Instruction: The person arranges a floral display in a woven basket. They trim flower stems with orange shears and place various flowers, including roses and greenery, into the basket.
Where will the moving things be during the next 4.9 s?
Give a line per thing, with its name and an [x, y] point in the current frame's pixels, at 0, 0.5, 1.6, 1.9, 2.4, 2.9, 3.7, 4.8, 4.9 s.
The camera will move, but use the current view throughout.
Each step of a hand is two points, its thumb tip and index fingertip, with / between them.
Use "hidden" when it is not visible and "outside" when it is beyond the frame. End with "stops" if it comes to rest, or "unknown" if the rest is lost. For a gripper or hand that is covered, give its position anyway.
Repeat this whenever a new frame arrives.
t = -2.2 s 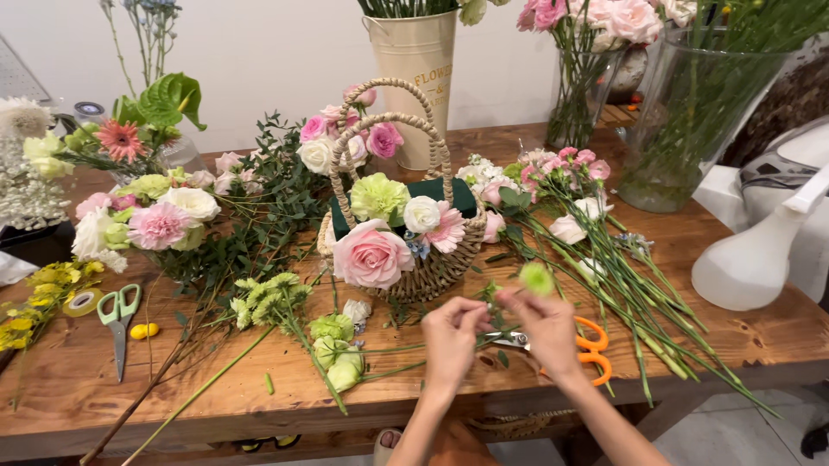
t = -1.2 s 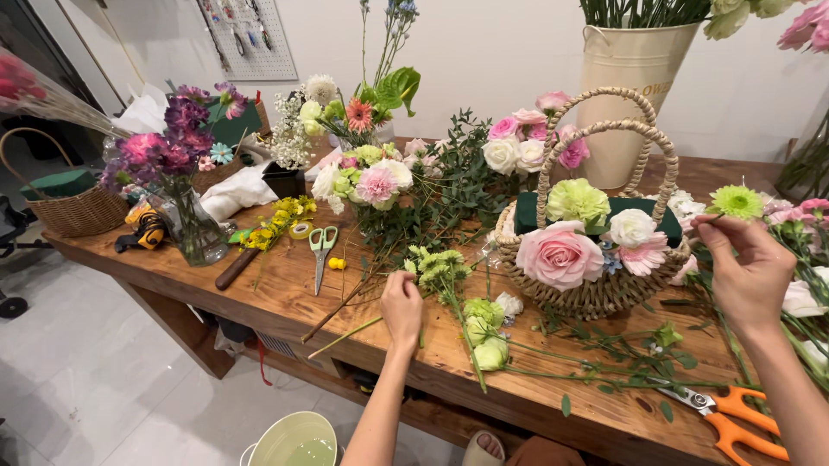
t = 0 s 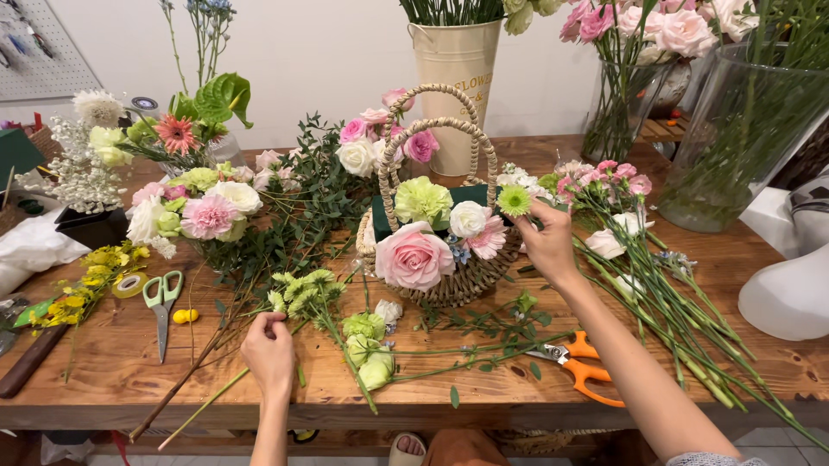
single green chrysanthemum: [514, 202] [512, 202] [510, 213] [509, 213] [550, 198] [423, 356] [395, 334] [403, 334] [404, 333]
green chrysanthemum spray with thick stem: [319, 306] [319, 306] [319, 306] [319, 306] [319, 306] [314, 310] [280, 304] [326, 305] [326, 305]
green chrysanthemum spray with long pale stem: [285, 302] [285, 302] [285, 302] [285, 302] [285, 302] [285, 302] [285, 302] [260, 290] [263, 292]
left hand: [274, 329]/[288, 322] [274, 332]/[287, 325] [275, 335]/[288, 329] [275, 334]/[288, 328] [270, 328]/[276, 318] [338, 338]/[336, 354] [294, 334]/[295, 335] [273, 316]/[269, 311] [279, 322]/[275, 310]
right hand: [507, 212]/[503, 199] [506, 213]/[501, 197] [505, 220]/[498, 209] [515, 222]/[499, 210] [519, 206]/[516, 207] [450, 391]/[440, 381] [415, 369]/[410, 363] stops

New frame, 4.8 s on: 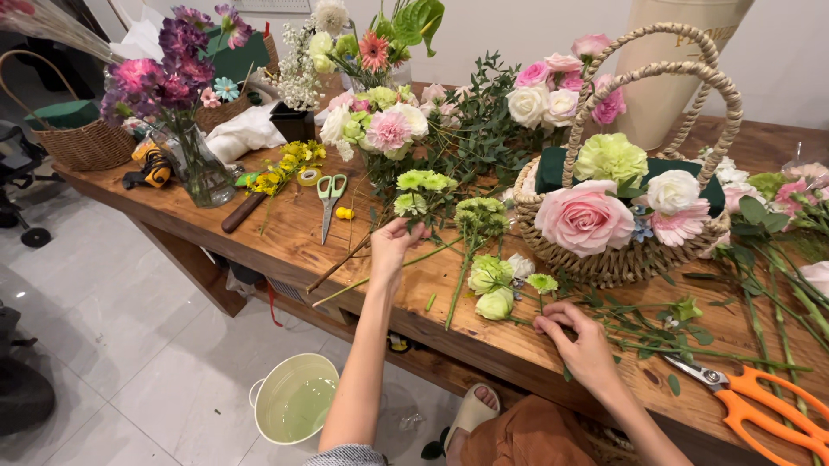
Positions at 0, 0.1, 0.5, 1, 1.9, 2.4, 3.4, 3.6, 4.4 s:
single green chrysanthemum: [541, 285] [542, 284] [541, 285] [531, 285] [529, 288] [532, 301] [534, 286] [531, 287] [521, 290]
green chrysanthemum spray with long pale stem: [420, 203] [422, 206] [420, 229] [422, 241] [422, 246] stops
left hand: [428, 228]/[425, 223] [431, 235]/[430, 224] [435, 251]/[425, 241] [425, 259]/[430, 255] [422, 259]/[422, 249] [406, 274]/[399, 256] [411, 272]/[419, 268] stops

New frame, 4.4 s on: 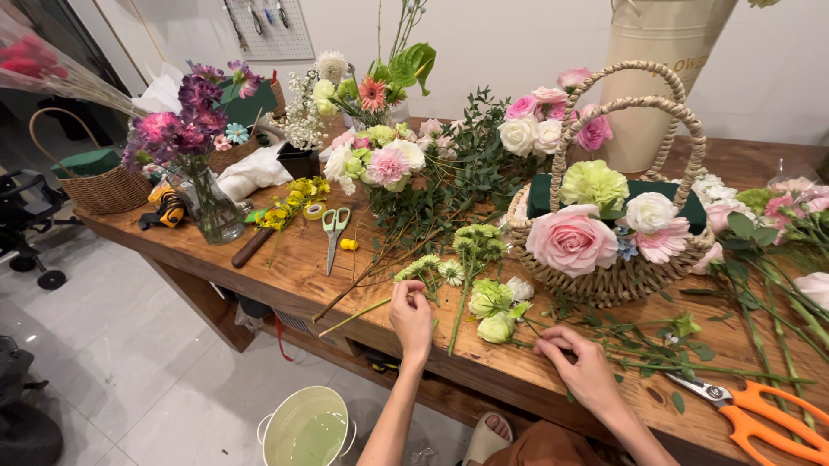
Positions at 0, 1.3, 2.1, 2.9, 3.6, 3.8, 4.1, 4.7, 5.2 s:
orange-handled shears: [758, 416] [758, 416] [758, 416] [758, 416] [758, 416] [758, 416] [758, 416] [754, 427] outside
short branched green chrysanthemum sprig: [380, 136] [370, 131] [335, 90] [480, 274] [503, 309] [485, 277] [472, 269] [461, 264] [422, 272]
left hand: [418, 299]/[426, 297] [367, 154]/[369, 157] [344, 90]/[336, 82] [482, 270]/[481, 229] [521, 341]/[523, 335] [492, 336]/[496, 332] [479, 334]/[484, 329] [480, 334]/[485, 334] [466, 322]/[464, 317]
right hand: [541, 347]/[538, 347] [459, 304]/[455, 290] [461, 306]/[455, 298] [517, 351]/[506, 341] [558, 354]/[548, 333] [603, 357]/[592, 340] [588, 358]/[577, 347] [764, 465]/[758, 401] outside/[802, 387]

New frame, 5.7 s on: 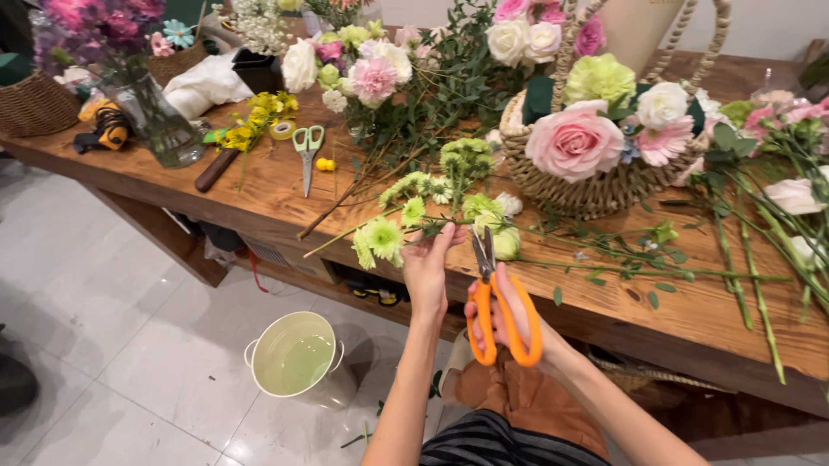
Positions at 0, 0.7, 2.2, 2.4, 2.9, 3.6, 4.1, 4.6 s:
orange-handled shears: [499, 304] [477, 283] [489, 268] [489, 266] [477, 251] [725, 325] [728, 314] [728, 314]
short branched green chrysanthemum sprig: [395, 236] [399, 224] [461, 164] [461, 168] [458, 193] [473, 197] stops
single green chrysanthemum: hidden hidden hidden hidden hidden [635, 191] [719, 198] [810, 62]
left hand: [453, 233]/[451, 225] [448, 233]/[444, 226] [432, 213]/[415, 200] [431, 208]/[412, 200] [428, 200]/[402, 193] [621, 229]/[598, 210] [675, 248]/[653, 231] [627, 240]/[631, 241]
right hand: [502, 268]/[468, 297] [467, 241]/[453, 279] [476, 229]/[463, 285] [472, 232]/[460, 272] [452, 220]/[452, 255] [729, 349]/[713, 302] [687, 243]/[687, 231] [752, 101]/[746, 85]

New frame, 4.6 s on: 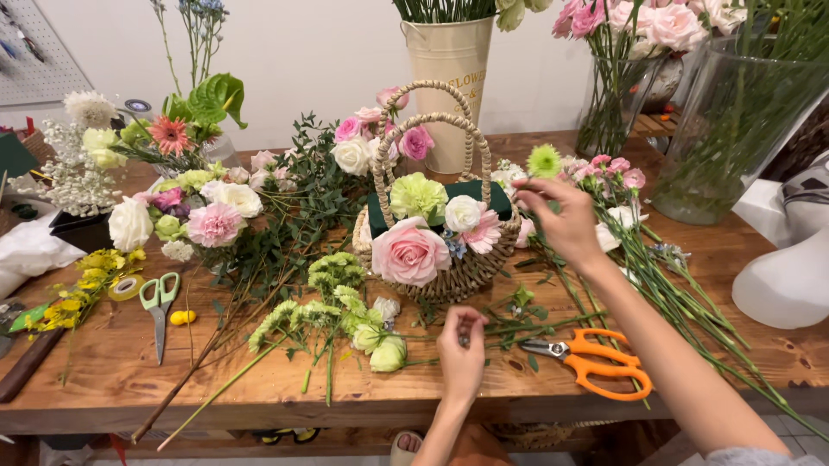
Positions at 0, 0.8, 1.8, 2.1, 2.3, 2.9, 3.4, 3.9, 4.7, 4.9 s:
single green chrysanthemum: [543, 164] [498, 183] [504, 190] [504, 191] [500, 192] [497, 204] [499, 205] [498, 206] stops
right hand: [520, 196]/[512, 185] [490, 205]/[506, 215] [490, 208]/[493, 208] [492, 209]/[490, 193] [497, 209]/[491, 199] [492, 212]/[486, 206] [503, 215]/[491, 212] [515, 222]/[495, 220] [512, 215]/[500, 188] [551, 268]/[544, 250]

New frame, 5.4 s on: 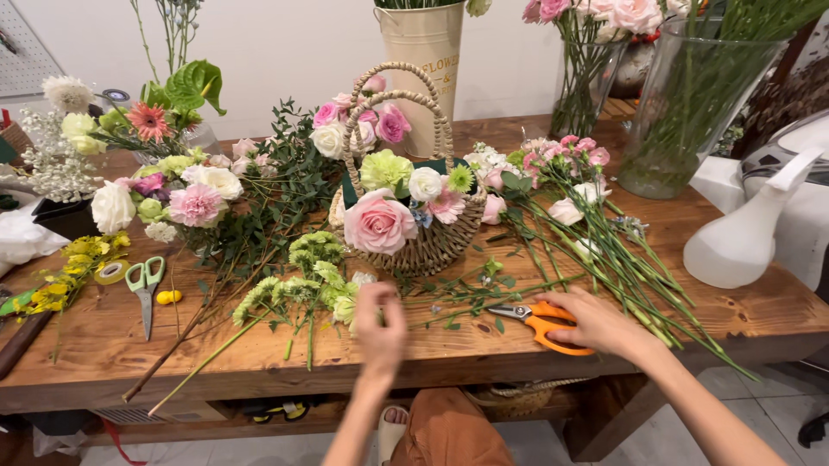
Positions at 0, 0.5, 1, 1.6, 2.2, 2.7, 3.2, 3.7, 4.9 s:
orange-handled shears: [549, 322] [569, 301] [543, 285] [547, 289] [547, 286] [548, 288] [534, 228] [514, 214] [518, 208]
left hand: [391, 300]/[398, 294] [281, 280]/[281, 274] [283, 276]/[285, 272] [283, 282]/[284, 275] [284, 281]/[286, 274] [287, 283]/[287, 277] stops
right hand: [552, 340]/[540, 305] [560, 324]/[561, 271] [528, 276]/[553, 257] [536, 275]/[550, 265] [536, 274]/[546, 264] [536, 278]/[548, 263] [512, 227]/[521, 209] [500, 216]/[504, 201] [518, 216]/[516, 201]

